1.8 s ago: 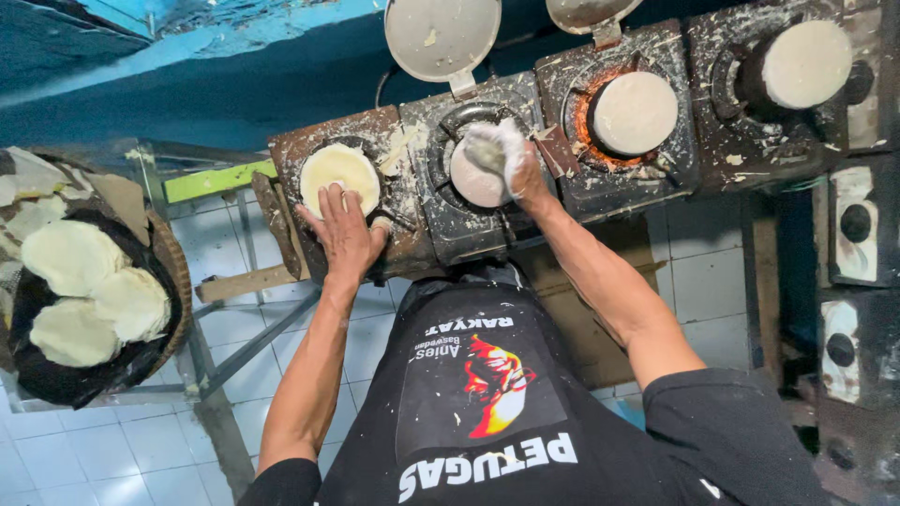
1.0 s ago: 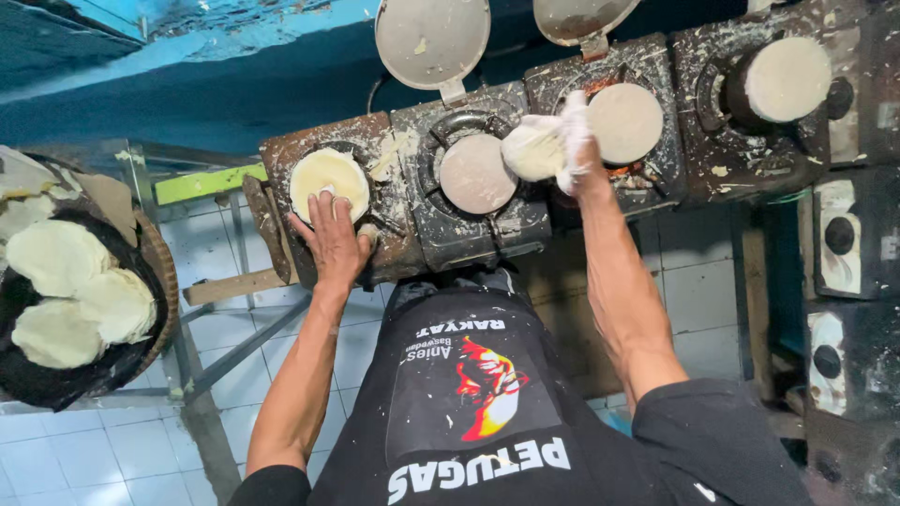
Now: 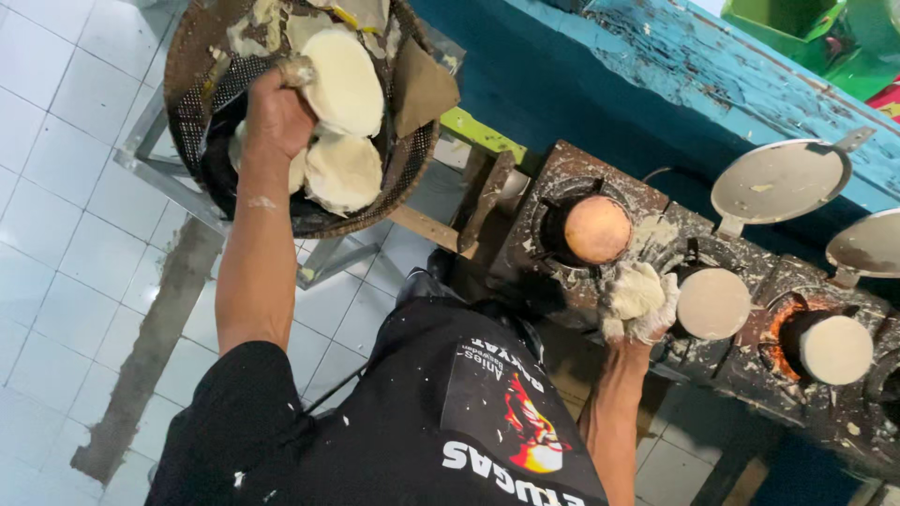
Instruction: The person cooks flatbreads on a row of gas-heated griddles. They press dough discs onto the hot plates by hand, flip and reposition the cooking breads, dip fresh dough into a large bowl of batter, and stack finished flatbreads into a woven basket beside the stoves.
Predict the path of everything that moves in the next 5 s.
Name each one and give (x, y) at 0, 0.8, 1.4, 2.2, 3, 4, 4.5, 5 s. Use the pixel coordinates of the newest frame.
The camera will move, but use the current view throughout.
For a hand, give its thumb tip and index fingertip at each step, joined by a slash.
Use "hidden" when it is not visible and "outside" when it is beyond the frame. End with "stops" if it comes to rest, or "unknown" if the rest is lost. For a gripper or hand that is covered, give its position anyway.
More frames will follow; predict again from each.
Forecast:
sticky white dough lump: (636, 294) (615, 313) (609, 219) (608, 238) (670, 241) (685, 322) outside outside
thin round pale flatbread: (342, 82) (340, 102) (340, 102) (340, 102) (340, 102) (340, 102) hidden hidden
left hand: (302, 70)/(319, 56) (310, 79)/(279, 59) (412, 155)/(406, 124) (509, 213)/(527, 213) (507, 219)/(519, 216) (498, 212)/(503, 203) (715, 386)/(726, 377) outside
right hand: (675, 277)/(642, 269) (651, 297)/(619, 272) (585, 228)/(592, 211) (589, 229)/(591, 231) (721, 240)/(682, 222) (719, 342)/(700, 311) outside outside

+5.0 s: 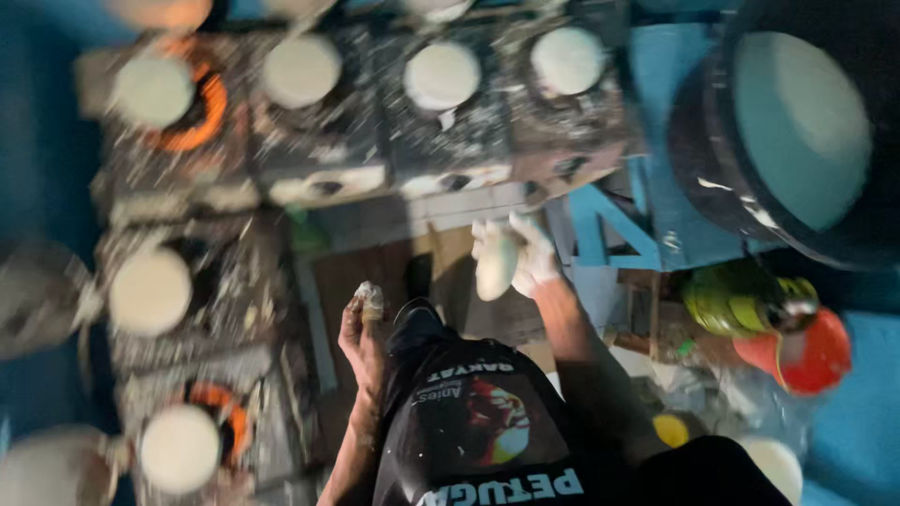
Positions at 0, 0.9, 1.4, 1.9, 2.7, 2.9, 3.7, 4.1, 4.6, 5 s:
sticky white dough lump: (495, 264) hidden hidden (780, 185) (841, 157) (789, 175) (557, 63) (572, 70) (571, 77) (573, 60)
thin round pale flatbread: (568, 60) (568, 60) (568, 60) (568, 60) (552, 76) (570, 51) (437, 77) (439, 82) stops
left hand: (373, 303)/(368, 290) (555, 164)/(546, 170) (562, 143)/(552, 139) (578, 105)/(575, 66) (547, 121)/(553, 86) (562, 72)/(558, 57) (443, 112)/(437, 95) (436, 128)/(442, 101) (434, 125)/(436, 102) (429, 124)/(433, 107)
right hand: (507, 218)/(476, 229) (759, 132)/(772, 121) (751, 149)/(760, 157) (789, 178)/(775, 176) (895, 141)/(868, 142) (837, 149)/(811, 150) (552, 70)/(553, 62) (559, 83)/(568, 79) (546, 79)/(550, 80) (554, 66)/(560, 71)

